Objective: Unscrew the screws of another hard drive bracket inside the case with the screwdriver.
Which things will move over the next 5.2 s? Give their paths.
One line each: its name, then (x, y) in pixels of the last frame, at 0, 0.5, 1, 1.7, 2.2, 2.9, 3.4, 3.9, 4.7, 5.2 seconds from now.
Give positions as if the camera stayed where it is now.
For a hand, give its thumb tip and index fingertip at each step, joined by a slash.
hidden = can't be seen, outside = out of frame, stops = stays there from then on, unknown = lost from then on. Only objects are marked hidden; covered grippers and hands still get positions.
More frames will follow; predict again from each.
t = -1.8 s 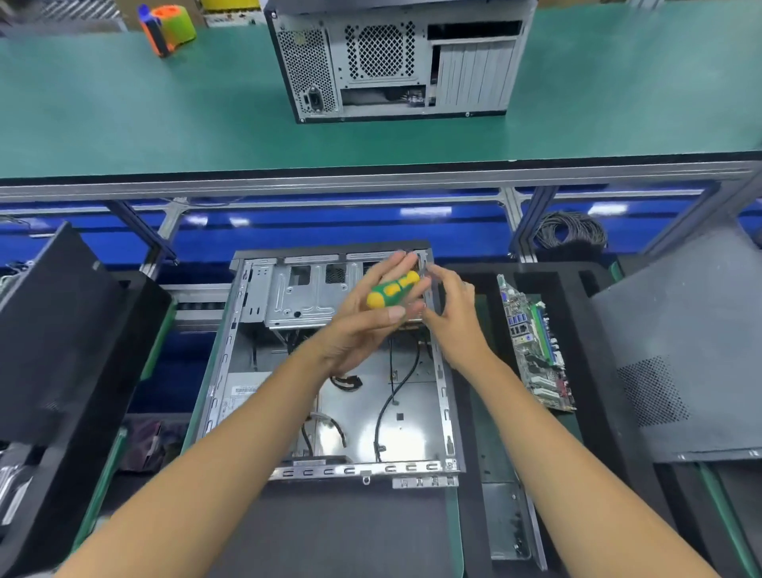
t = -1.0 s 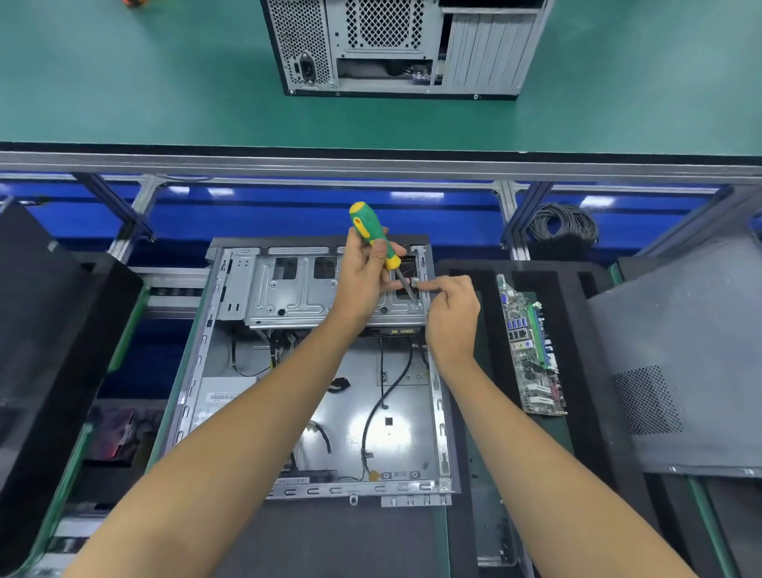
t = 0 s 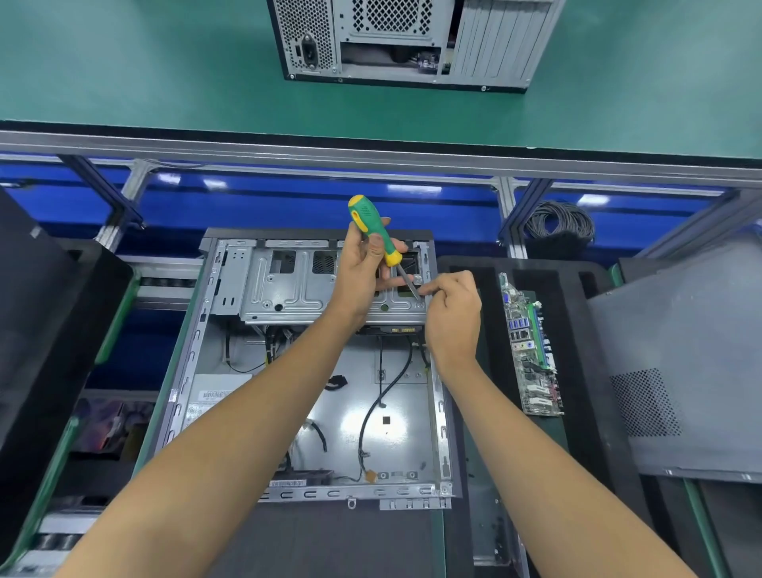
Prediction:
green and yellow screwdriver: (382, 243) (386, 245) (390, 244) (417, 242) (428, 246) (427, 267) (430, 259) (425, 264) (421, 268) (422, 271)
left hand: (384, 232)/(386, 222) (384, 236)/(388, 223) (386, 237)/(390, 217) (424, 253)/(425, 238) (429, 269)/(423, 270) (438, 274)/(431, 287) (425, 307)/(418, 293) (423, 306)/(415, 300) stops
right hand: (447, 296)/(423, 298) (446, 295)/(424, 297) (448, 295)/(424, 297) (444, 295)/(427, 295) (454, 227)/(466, 203) (413, 249)/(426, 238) (438, 265)/(427, 248) (419, 234)/(432, 234) (415, 259)/(420, 257) (400, 243)/(408, 237)

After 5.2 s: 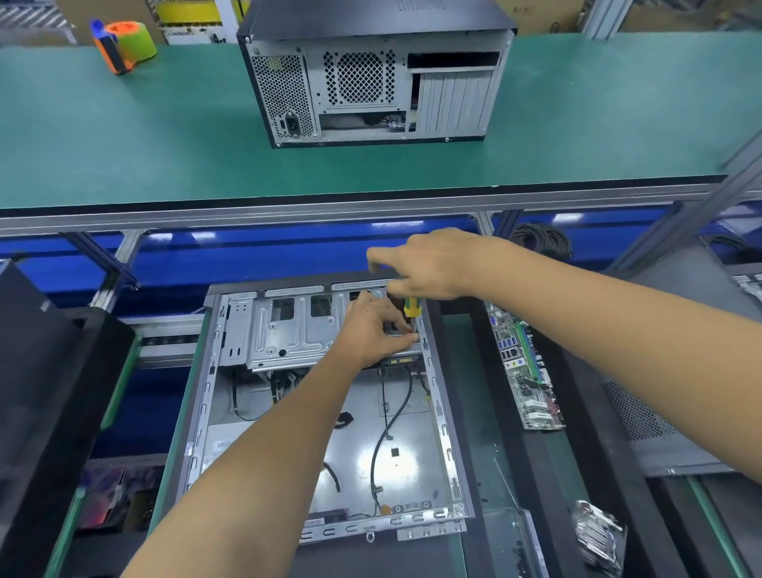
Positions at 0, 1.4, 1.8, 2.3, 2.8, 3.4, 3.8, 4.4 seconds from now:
right hand: (389, 282)/(395, 277) (396, 265)/(411, 263) (398, 269)/(414, 258) (404, 258)/(408, 255) (415, 285)/(389, 274) (406, 277)/(414, 276) (410, 268)/(425, 268) (415, 260)/(426, 262)

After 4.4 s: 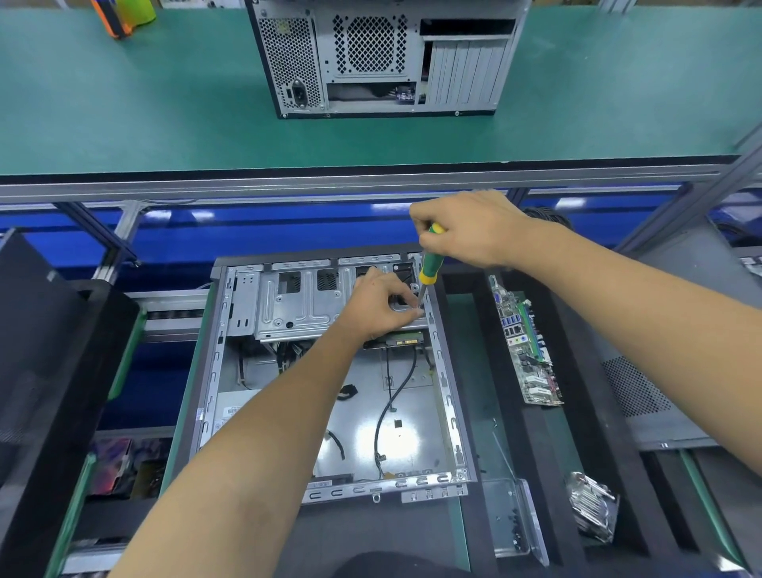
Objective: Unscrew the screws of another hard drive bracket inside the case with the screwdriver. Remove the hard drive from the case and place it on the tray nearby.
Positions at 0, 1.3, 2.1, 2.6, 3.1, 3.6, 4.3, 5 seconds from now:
green and yellow screwdriver: (430, 266) (507, 371) (552, 406) (443, 349) (439, 350) (408, 378) (363, 432) (363, 432)
hard drive with green circuit board: (398, 340) hidden hidden (397, 339) (397, 347) (327, 400) (277, 401) (457, 399)
left hand: (425, 310)/(418, 306) (480, 361)/(474, 361) (536, 437)/(531, 426) (368, 330)/(363, 342) (391, 355)/(379, 349) (312, 406)/(305, 399) (257, 415)/(252, 393) (421, 468)/(444, 429)
right hand: (426, 232)/(436, 234) (497, 408)/(498, 393) (535, 439)/(538, 420) (440, 377)/(448, 370) (438, 378)/(448, 376) (425, 392)/(425, 383) (366, 403)/(366, 399) (502, 400)/(505, 395)

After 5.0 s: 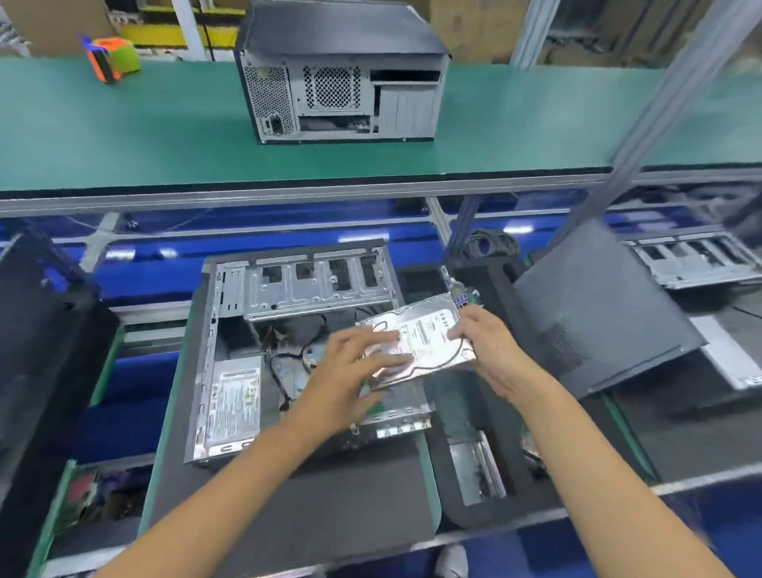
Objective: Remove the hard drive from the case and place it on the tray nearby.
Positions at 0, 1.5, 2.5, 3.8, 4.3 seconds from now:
hard drive with green circuit board: (417, 340) (524, 359) (605, 400) (624, 394) (620, 410)
left hand: (392, 391)/(406, 352) (465, 367)/(488, 358) (560, 393)/(576, 382) (612, 397)/(619, 378) (604, 437)/(590, 406)
right hand: (450, 337)/(451, 330) (562, 334)/(561, 325) (614, 423)/(624, 371) (623, 403)/(632, 392) (630, 419)/(651, 416)

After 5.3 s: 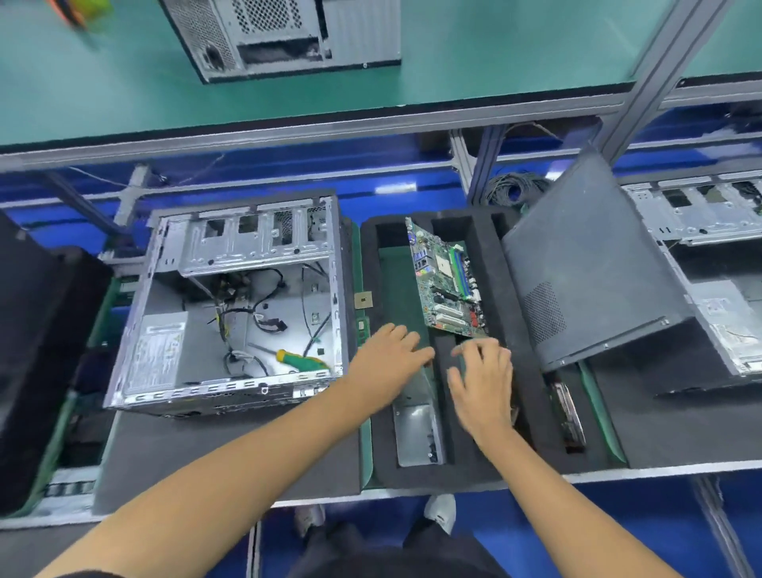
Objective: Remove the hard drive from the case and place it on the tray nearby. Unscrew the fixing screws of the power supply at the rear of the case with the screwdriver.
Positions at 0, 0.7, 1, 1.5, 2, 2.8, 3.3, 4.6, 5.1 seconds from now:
green and yellow screwdriver: (290, 359) (290, 359) (288, 367) (241, 298) (184, 361) (213, 518) (227, 493) (229, 491) (242, 492)
left hand: (403, 367)/(422, 355) (284, 350)/(295, 341) (275, 367)/(290, 352) (248, 317)/(247, 301) (217, 330)/(214, 308) (231, 430)/(235, 419) (237, 413)/(240, 405) (240, 412)/(248, 404) (242, 405)/(244, 412)
right hand: (455, 369)/(458, 356) (306, 311)/(309, 288) (309, 313)/(311, 291) (310, 302)/(306, 288) (298, 310)/(291, 303) (253, 384)/(251, 365) (256, 385)/(253, 373) stops

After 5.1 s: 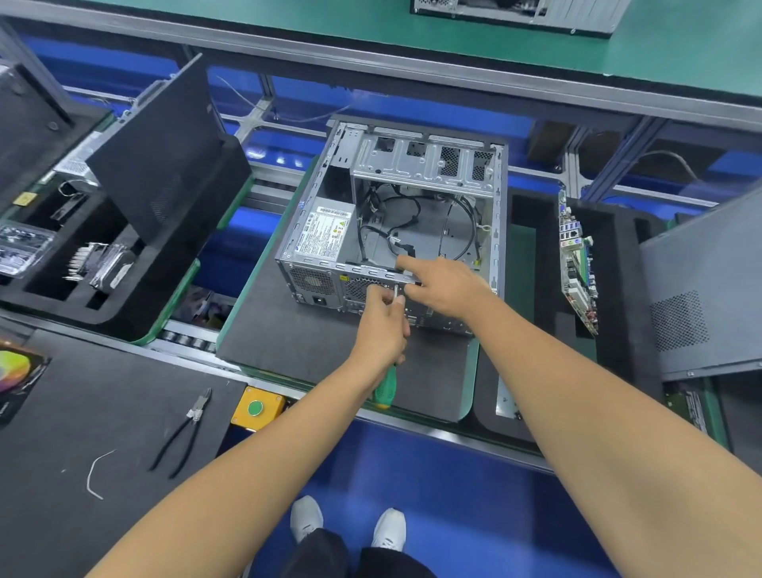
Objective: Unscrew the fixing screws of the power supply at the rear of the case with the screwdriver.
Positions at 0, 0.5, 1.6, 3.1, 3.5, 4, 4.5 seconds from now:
left hand: (397, 297)/(396, 303) (394, 292)/(407, 304) (403, 296)/(390, 311) (398, 290)/(405, 299) (399, 285)/(409, 296) stops
right hand: (409, 285)/(404, 274) (409, 284)/(405, 273) (409, 285)/(404, 274) (374, 362)/(360, 372) (377, 375)/(352, 376) (371, 375)/(367, 381) (373, 375)/(373, 376)

